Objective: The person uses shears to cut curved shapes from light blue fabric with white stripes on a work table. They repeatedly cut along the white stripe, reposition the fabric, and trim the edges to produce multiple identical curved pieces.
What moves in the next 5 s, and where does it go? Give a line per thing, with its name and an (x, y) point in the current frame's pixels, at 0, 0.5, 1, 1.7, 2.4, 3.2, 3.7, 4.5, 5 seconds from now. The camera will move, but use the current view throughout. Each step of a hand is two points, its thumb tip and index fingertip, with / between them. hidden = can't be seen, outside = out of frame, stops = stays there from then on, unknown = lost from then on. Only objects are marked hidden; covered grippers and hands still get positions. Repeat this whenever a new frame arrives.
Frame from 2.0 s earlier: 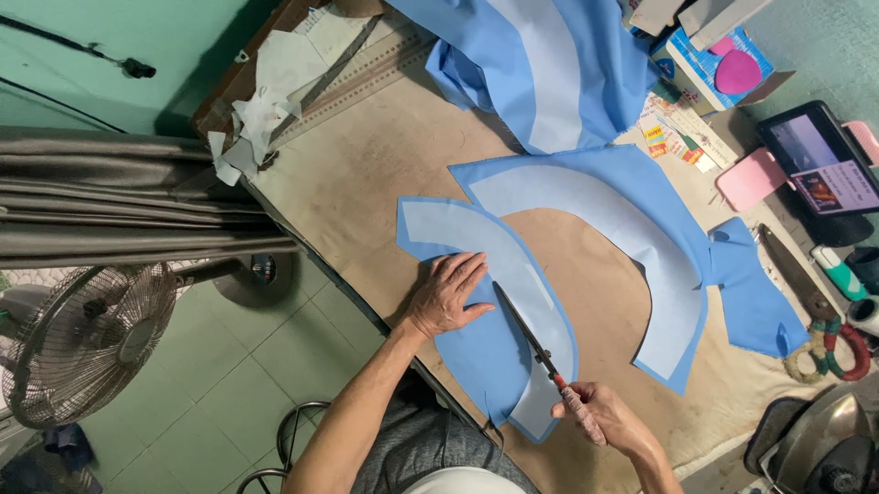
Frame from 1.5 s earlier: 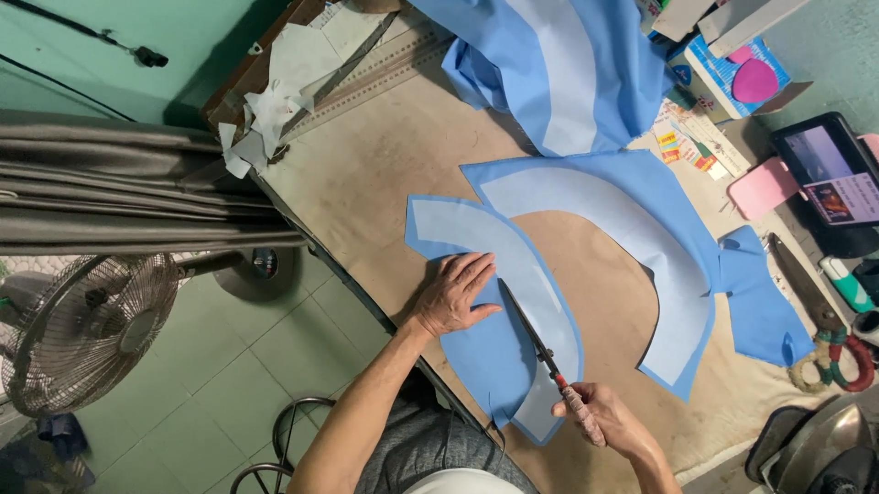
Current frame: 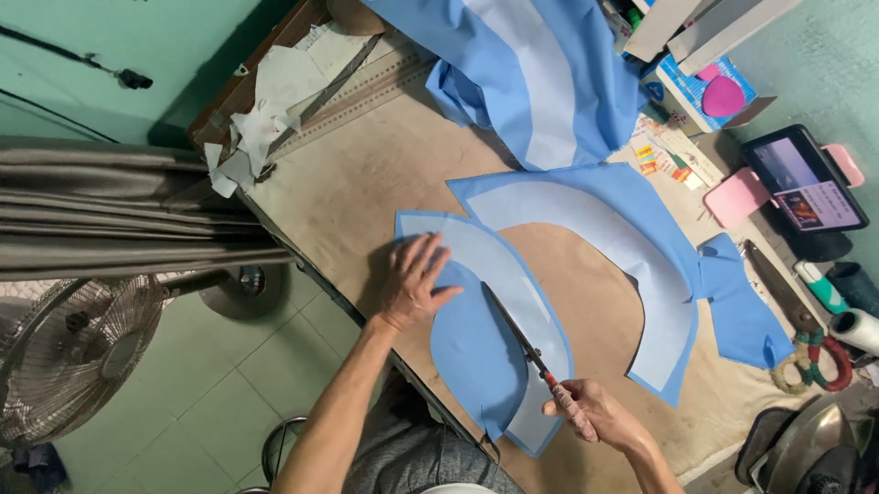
large shears with wrapped red handles: (541, 368) (546, 365) (549, 358) (550, 347) (549, 337) (549, 320) (551, 309) (548, 296) (542, 292)
left hand: (465, 287)/(450, 249) (459, 284)/(440, 245) (458, 285)/(446, 251) (456, 283)/(439, 248) (455, 284)/(437, 248) (455, 285)/(433, 247) (454, 284)/(432, 247) (454, 286)/(431, 246) (430, 270)/(412, 248)
right hand: (565, 387)/(543, 405) (573, 385)/(559, 398) (574, 380)/(555, 395) (577, 355)/(561, 390) (578, 356)/(560, 362) (578, 346)/(591, 357) (587, 343)/(591, 347) (570, 323)/(605, 318) (565, 320)/(597, 315)

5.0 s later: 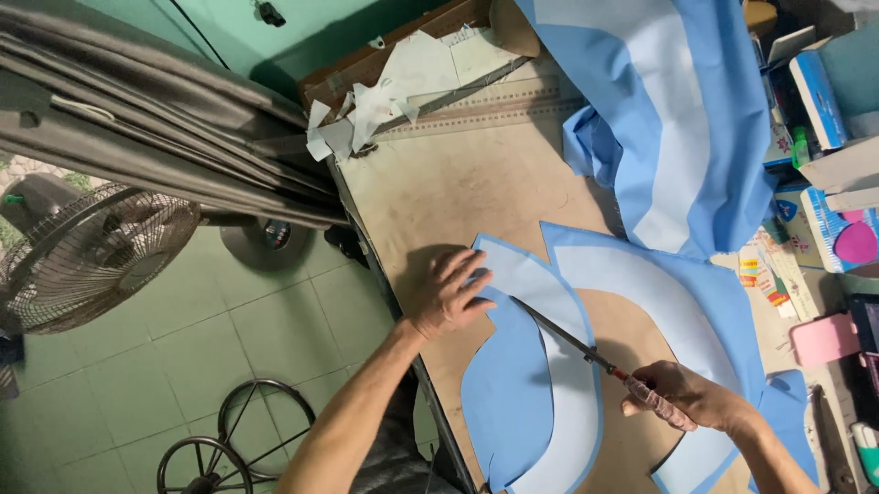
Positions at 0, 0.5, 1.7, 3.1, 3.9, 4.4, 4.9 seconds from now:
large shears with wrapped red handles: (602, 362) (598, 354) (594, 340) (575, 327) (560, 316) (553, 315) (521, 380)
left hand: (499, 302)/(489, 274) (488, 299)/(478, 263) (487, 299)/(475, 262) (485, 299)/(473, 261) (484, 300)/(471, 257) (483, 301)/(463, 242) (448, 262)/(454, 251)
right hand: (620, 400)/(656, 408) (624, 385)/(654, 398) (615, 378)/(644, 379) (601, 364)/(622, 359) (579, 345)/(612, 345) (583, 338)/(601, 342) (538, 399)/(530, 424)

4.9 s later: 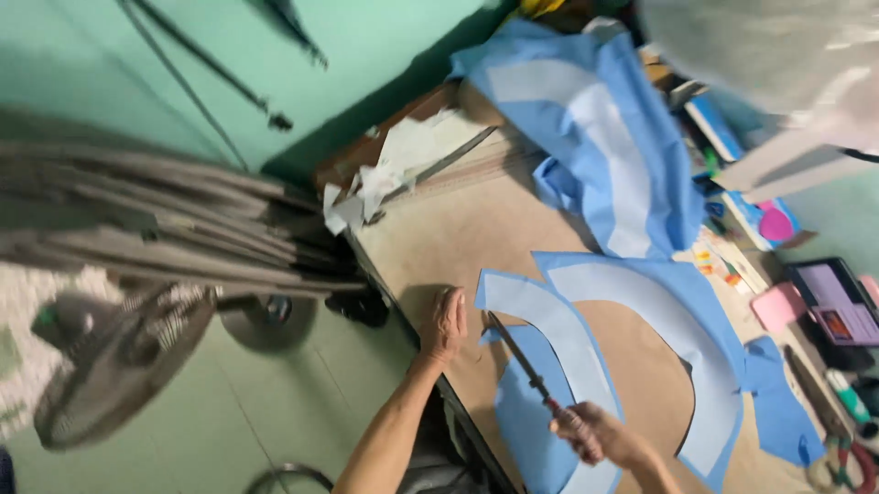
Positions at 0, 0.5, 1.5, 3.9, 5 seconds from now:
large shears with wrapped red handles: (543, 391) (476, 379) (469, 372) (595, 485) (675, 488)
left hand: (460, 299)/(463, 290) (467, 301)/(468, 303) (469, 301)/(469, 305) (361, 179)/(363, 175) (523, 293)/(521, 263)
right hand: (560, 405)/(559, 428) (473, 399)/(459, 404) (473, 400)/(464, 396) outside (591, 463)/(606, 475)

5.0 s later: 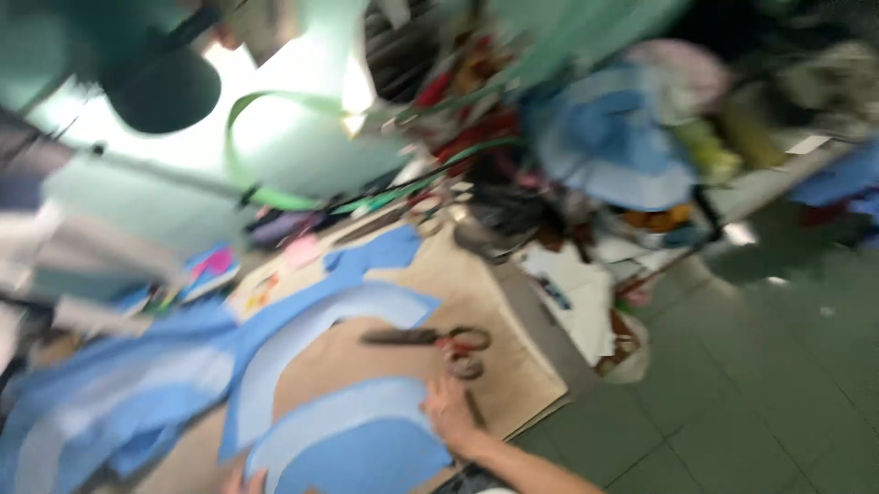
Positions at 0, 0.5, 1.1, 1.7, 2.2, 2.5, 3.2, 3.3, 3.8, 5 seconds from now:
curved blue and white fabric band: (330, 410) (464, 352) (581, 258) (573, 259) stops
rounded plain blue fabric offcut: (360, 460) (360, 460) (360, 460) (374, 458) (380, 455) (393, 448) (464, 347) (457, 333) (386, 243) (384, 237)
left hand: (267, 460)/(245, 455) (397, 370)/(383, 359) (519, 321)/(514, 323) (373, 432)/(373, 426) (305, 469)/(301, 474) (333, 462)/(329, 458) (383, 347)/(387, 350) (375, 324)/(377, 325) (290, 268)/(276, 260) (254, 427)/(241, 425)
right hand: (421, 401)/(430, 389) (547, 360)/(546, 357) (644, 237)/(647, 231) (521, 358)/(519, 354) (423, 442)/(436, 436) (424, 442)/(433, 439) (500, 335)/(506, 337) (497, 323)/(503, 324) (432, 251)/(439, 238) (415, 307)/(424, 310)

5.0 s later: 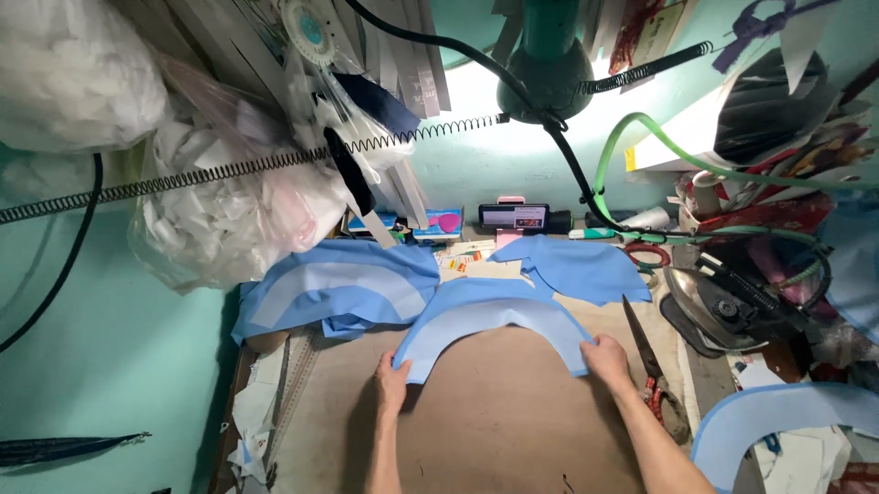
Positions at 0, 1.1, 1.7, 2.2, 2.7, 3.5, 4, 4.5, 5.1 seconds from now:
large shears with wrapped red handles: (654, 373) (631, 374) (683, 377) outside outside outside outside outside outside
triangular blue fabric with white arc: (488, 310) (477, 387) stops
left hand: (408, 360)/(399, 353) (516, 435)/(509, 415) (558, 473)/(565, 459) (581, 470)/(567, 443) (581, 471)/(568, 443) (581, 471)/(567, 443) (580, 469)/(564, 441) (581, 470)/(559, 435) (581, 469)/(558, 434)
right hand: (587, 346)/(593, 354) (646, 421)/(661, 414) (669, 439)/(672, 446) outside outside outside outside outside outside

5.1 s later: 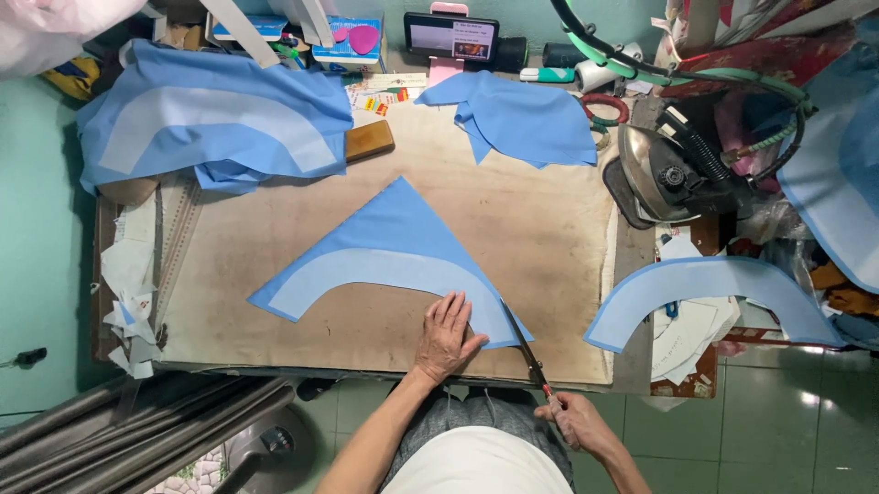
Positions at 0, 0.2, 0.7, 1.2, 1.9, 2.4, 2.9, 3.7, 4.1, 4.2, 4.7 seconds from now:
large shears with wrapped red handles: (537, 373) (536, 370) (536, 361) (536, 352) (538, 344) (542, 339) (544, 330) (544, 316) (542, 307) (541, 305) (535, 294)
left hand: (488, 334)/(470, 303) (488, 333)/(469, 302) (487, 333)/(468, 302) (486, 332)/(467, 300) (484, 332)/(463, 300) (467, 312)/(439, 288) (453, 292)/(418, 274) stops
right hand: (553, 399)/(540, 411) (558, 388)/(535, 407) (553, 376)/(536, 392) (560, 368)/(539, 389) (560, 360)/(556, 373) (557, 347)/(561, 360) (569, 339)/(562, 357) (571, 323)/(562, 331) (569, 311)/(556, 312) (565, 310)/(554, 313) (556, 296)/(550, 322)

